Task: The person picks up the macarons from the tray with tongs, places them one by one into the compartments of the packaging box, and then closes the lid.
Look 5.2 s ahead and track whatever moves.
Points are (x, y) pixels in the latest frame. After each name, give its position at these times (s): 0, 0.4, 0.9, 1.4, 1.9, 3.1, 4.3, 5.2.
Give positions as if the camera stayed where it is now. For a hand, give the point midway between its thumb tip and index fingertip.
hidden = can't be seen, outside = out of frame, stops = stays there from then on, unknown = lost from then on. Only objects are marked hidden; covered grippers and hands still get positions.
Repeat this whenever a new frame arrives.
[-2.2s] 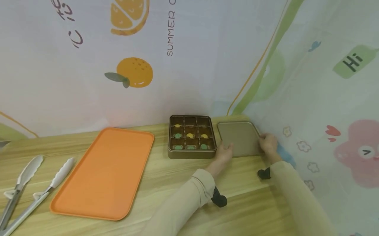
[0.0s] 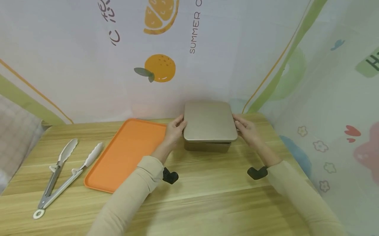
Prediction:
right hand: (232, 118) (229, 123) stops

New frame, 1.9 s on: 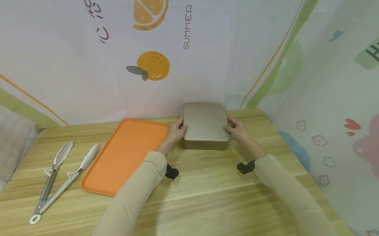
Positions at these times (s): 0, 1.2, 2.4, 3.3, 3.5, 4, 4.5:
left hand: (182, 119) (182, 120) (182, 120) (182, 119) (182, 116) (182, 112) (182, 112)

